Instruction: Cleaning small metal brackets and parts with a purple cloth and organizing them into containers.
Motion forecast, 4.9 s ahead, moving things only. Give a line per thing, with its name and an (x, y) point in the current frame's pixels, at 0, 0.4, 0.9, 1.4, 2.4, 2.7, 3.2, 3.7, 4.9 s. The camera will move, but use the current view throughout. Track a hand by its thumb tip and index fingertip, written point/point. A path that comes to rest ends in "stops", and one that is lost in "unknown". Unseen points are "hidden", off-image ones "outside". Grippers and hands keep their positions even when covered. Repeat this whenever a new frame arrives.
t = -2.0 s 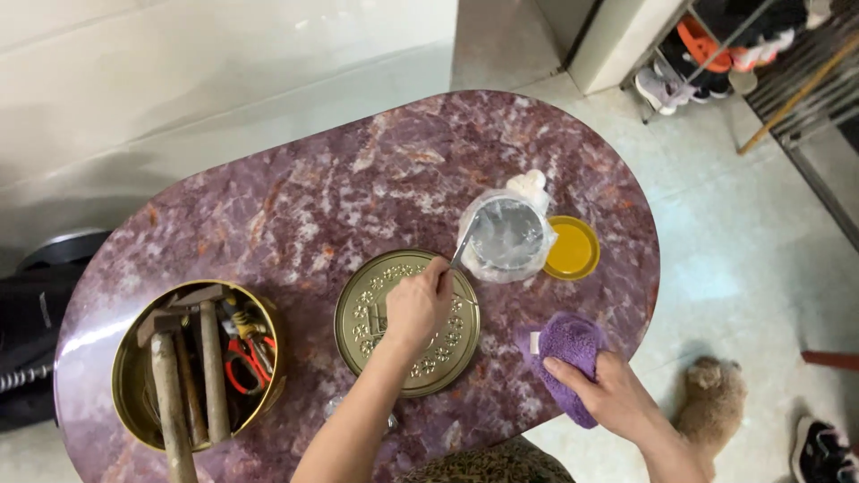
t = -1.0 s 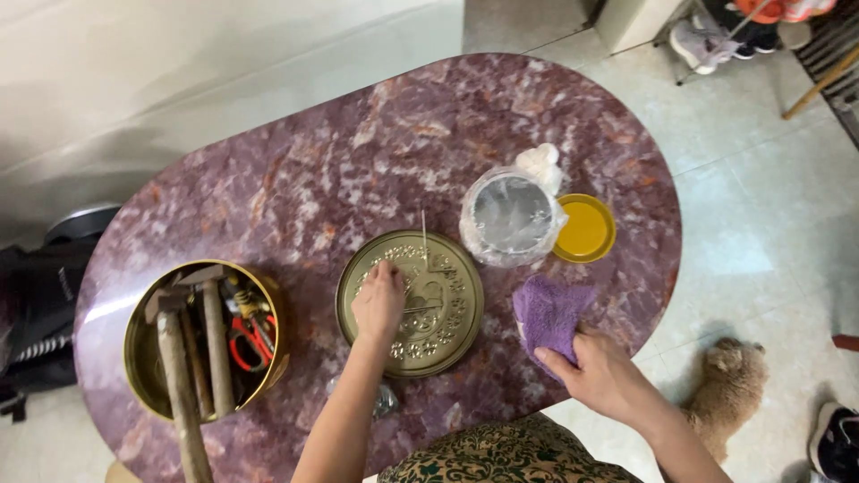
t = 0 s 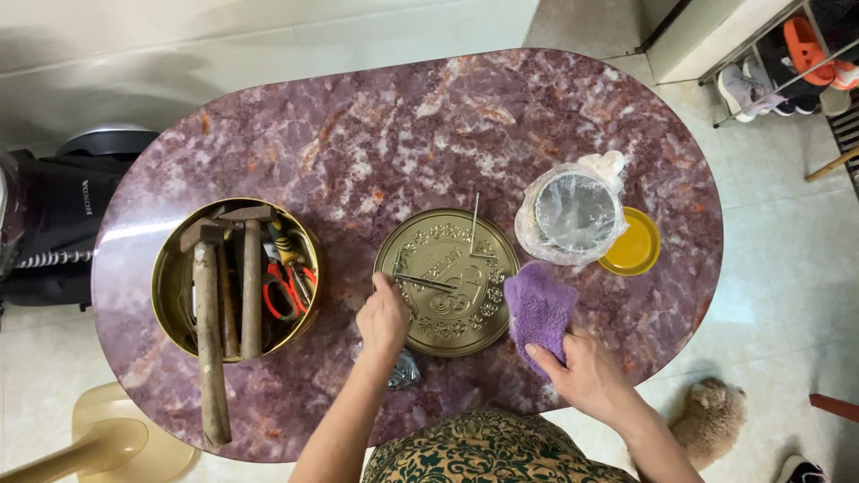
purple cloth: (540, 311) (511, 333) (518, 328) (475, 275) (453, 272) (446, 281) (471, 294) (458, 302) (455, 280)
metal L-bracket: (423, 282) (426, 271) (426, 265) (431, 261) hidden hidden hidden hidden hidden
small thin metal piece: hidden hidden hidden hidden hidden (405, 285) (448, 295) (449, 319) hidden
left hand: (389, 291)/(387, 286) (409, 297)/(406, 291) (406, 302)/(412, 289) (411, 295)/(413, 289) (408, 288)/(410, 280) (398, 274)/(398, 268) (445, 296)/(446, 289) (456, 326)/(467, 331) (440, 329)/(454, 319)
right hand: (533, 348)/(546, 342) (510, 355)/(517, 345) (514, 351)/(531, 348) (442, 314)/(475, 288) (450, 303)/(446, 297) (430, 325)/(450, 306) (472, 285)/(471, 283) (455, 314)/(449, 288) (459, 287)/(454, 270)

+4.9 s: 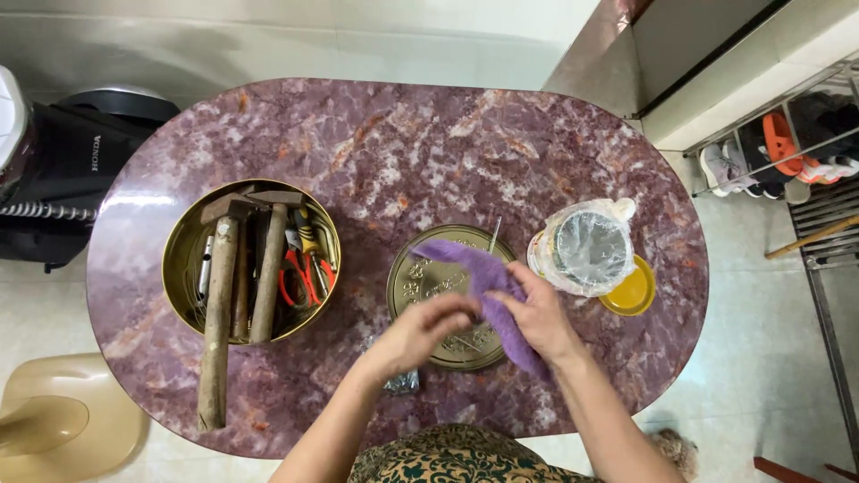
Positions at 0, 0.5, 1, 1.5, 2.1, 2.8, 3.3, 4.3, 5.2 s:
purple cloth: (489, 288) (513, 295) (446, 282) (416, 313) (513, 302) (523, 272) (481, 294) (486, 289) (651, 364)
small thin metal piece: hidden (465, 293) hidden hidden (460, 279) hidden hidden (460, 294) (607, 238)
left hand: (471, 333)/(482, 326) (459, 294)/(453, 278) (464, 314)/(472, 329) (446, 323)/(458, 325) (458, 286)/(465, 298) (469, 317)/(475, 308) (461, 315)/(467, 312) (456, 296)/(460, 289) (602, 256)/(593, 250)
right hand: (492, 296)/(487, 280) (541, 267)/(526, 253) (480, 308)/(473, 286) (471, 303)/(463, 297) (511, 288)/(496, 289) (493, 320)/(490, 315) (479, 315)/(471, 304) (490, 304)/(473, 305) (684, 358)/(670, 349)

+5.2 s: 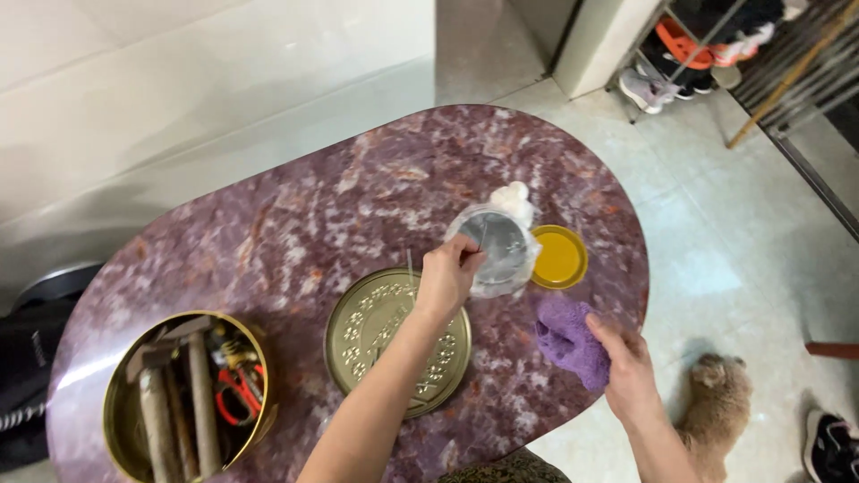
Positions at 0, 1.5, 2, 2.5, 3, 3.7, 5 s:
purple cloth: (572, 341) (463, 355) (407, 352) (403, 344) (367, 389) (385, 344) (376, 300)
metal L-bracket: hidden (380, 336) (380, 319) (392, 302) (348, 315) hidden (304, 351)
left hand: (482, 259)/(474, 255) (390, 375)/(398, 362) (382, 367)/(376, 351) (360, 398)/(347, 380) (357, 387)/(356, 378) (386, 414)/(379, 417) (327, 398)/(344, 383)
right hand: (597, 324)/(585, 318) (475, 350)/(473, 340) (410, 358)/(412, 320) (392, 333)/(393, 323) (348, 391)/(349, 366) (357, 314)/(358, 316) (368, 322)/(364, 283)

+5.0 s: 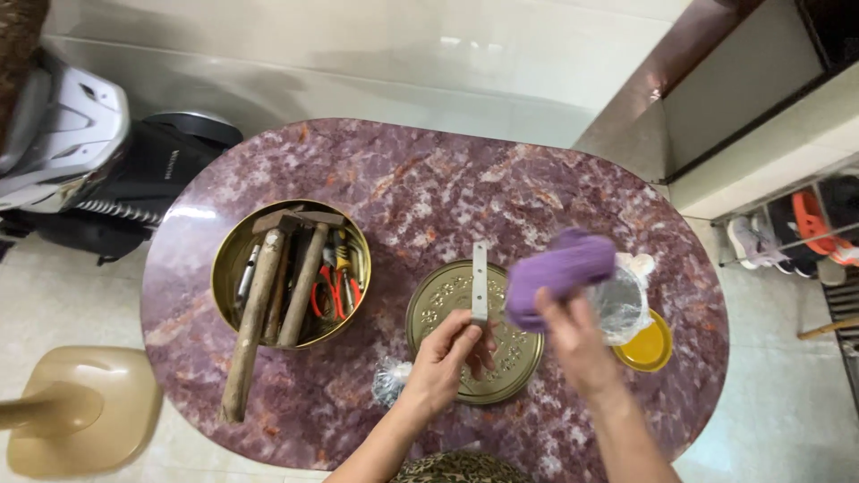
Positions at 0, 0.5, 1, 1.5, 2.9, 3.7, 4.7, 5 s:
purple cloth: (557, 276) (511, 274) (534, 255) (485, 309) (556, 298) (582, 281) (496, 290) (490, 295)
metal L-bracket: (479, 284) (521, 328) (526, 328) (478, 289) (470, 287) stops
metal L-bracket: hidden hidden hidden hidden (443, 305) (443, 300) (479, 321) (484, 334)
left hand: (477, 331)/(494, 328) (510, 365)/(514, 364) (502, 373)/(506, 373) (499, 358)/(490, 355) (454, 348)/(455, 338) (426, 322)/(417, 327) (480, 334)/(487, 343) (486, 345)/(487, 351)
right hand: (547, 289)/(547, 259) (530, 283)/(528, 267) (545, 269)/(545, 250) (491, 318)/(491, 304) (561, 315)/(563, 306) (600, 294)/(610, 263) (491, 298)/(486, 285) (491, 300)/(484, 289)

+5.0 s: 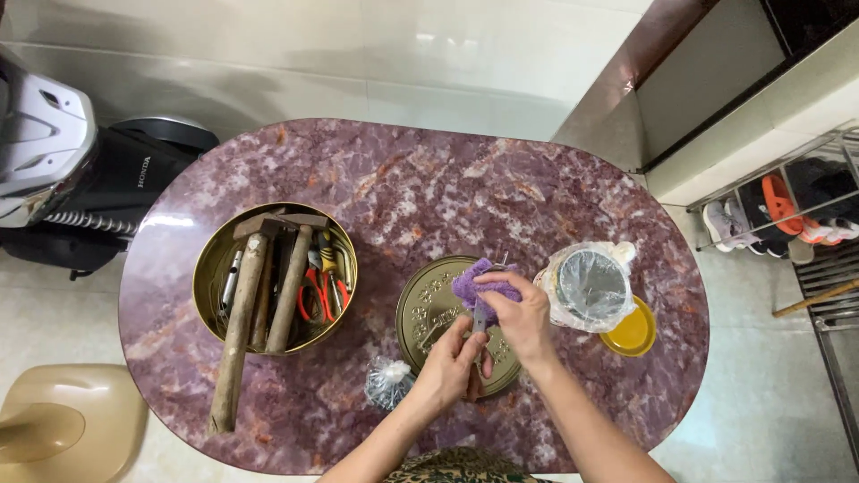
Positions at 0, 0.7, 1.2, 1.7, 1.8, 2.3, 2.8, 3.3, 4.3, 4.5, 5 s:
purple cloth: (483, 287) (493, 351) (534, 359) (540, 368) (543, 364) (576, 338) (497, 316) (505, 316) (537, 331) (521, 328) (484, 311)
metal L-bracket: (506, 260) (506, 260) (506, 260) (506, 260) (506, 260) (515, 270) (486, 351) (482, 356) (537, 338) (517, 351) (466, 338)
metal L-bracket: (479, 326) (472, 300) (448, 287) stops
left hand: (482, 337)/(483, 342) (478, 298)/(479, 290) (438, 269)/(430, 272) (468, 258)/(456, 261) (496, 269)/(480, 267) (506, 292)/(508, 292) (487, 353)/(488, 364) (487, 349)/(494, 358) (509, 315)/(511, 320) (506, 352)/(500, 347) (453, 345)/(460, 343)
right hand: (485, 292)/(477, 282) (499, 357)/(493, 352) (536, 363)/(531, 353) (543, 375)/(538, 367) (546, 372)/(542, 363) (594, 342)/(593, 329) (500, 318)/(504, 308) (494, 329)/(495, 320) (536, 348)/(536, 323) (527, 347)/(516, 329) (491, 339)/(478, 330)

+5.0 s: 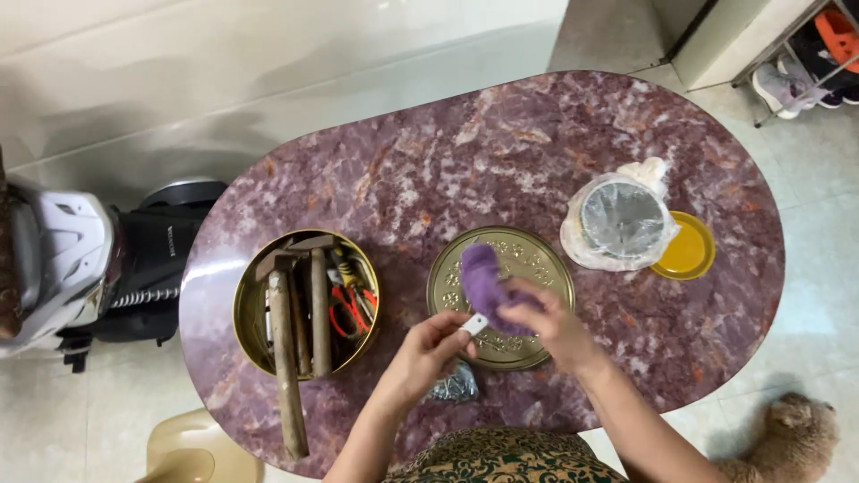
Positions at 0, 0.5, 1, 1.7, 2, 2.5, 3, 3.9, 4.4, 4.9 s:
purple cloth: (491, 288) (472, 292) (491, 266) (493, 261) (509, 346) (574, 313) (583, 298) (599, 293) (546, 299) (572, 288)
metal L-bracket: (472, 326) (468, 323) (497, 292) (466, 288) (462, 301) (480, 239) (502, 233) (547, 265) (547, 265) hidden
left hand: (466, 333)/(475, 327) (459, 336)/(468, 323) (471, 308)/(484, 308) (456, 295)/(457, 282) (438, 296)/(439, 296) (467, 260)/(452, 250) (485, 251)/(462, 245) (468, 311)/(457, 301) (518, 306)/(509, 291) (533, 310)/(544, 315)
right hand: (504, 315)/(491, 308) (496, 294)/(472, 287) (504, 290)/(498, 274) (487, 303)/(486, 279) (530, 364)/(517, 344) (578, 336)/(580, 320) (591, 323)/(595, 297) (627, 310)/(620, 287) (560, 320)/(554, 300) (580, 337)/(564, 284)

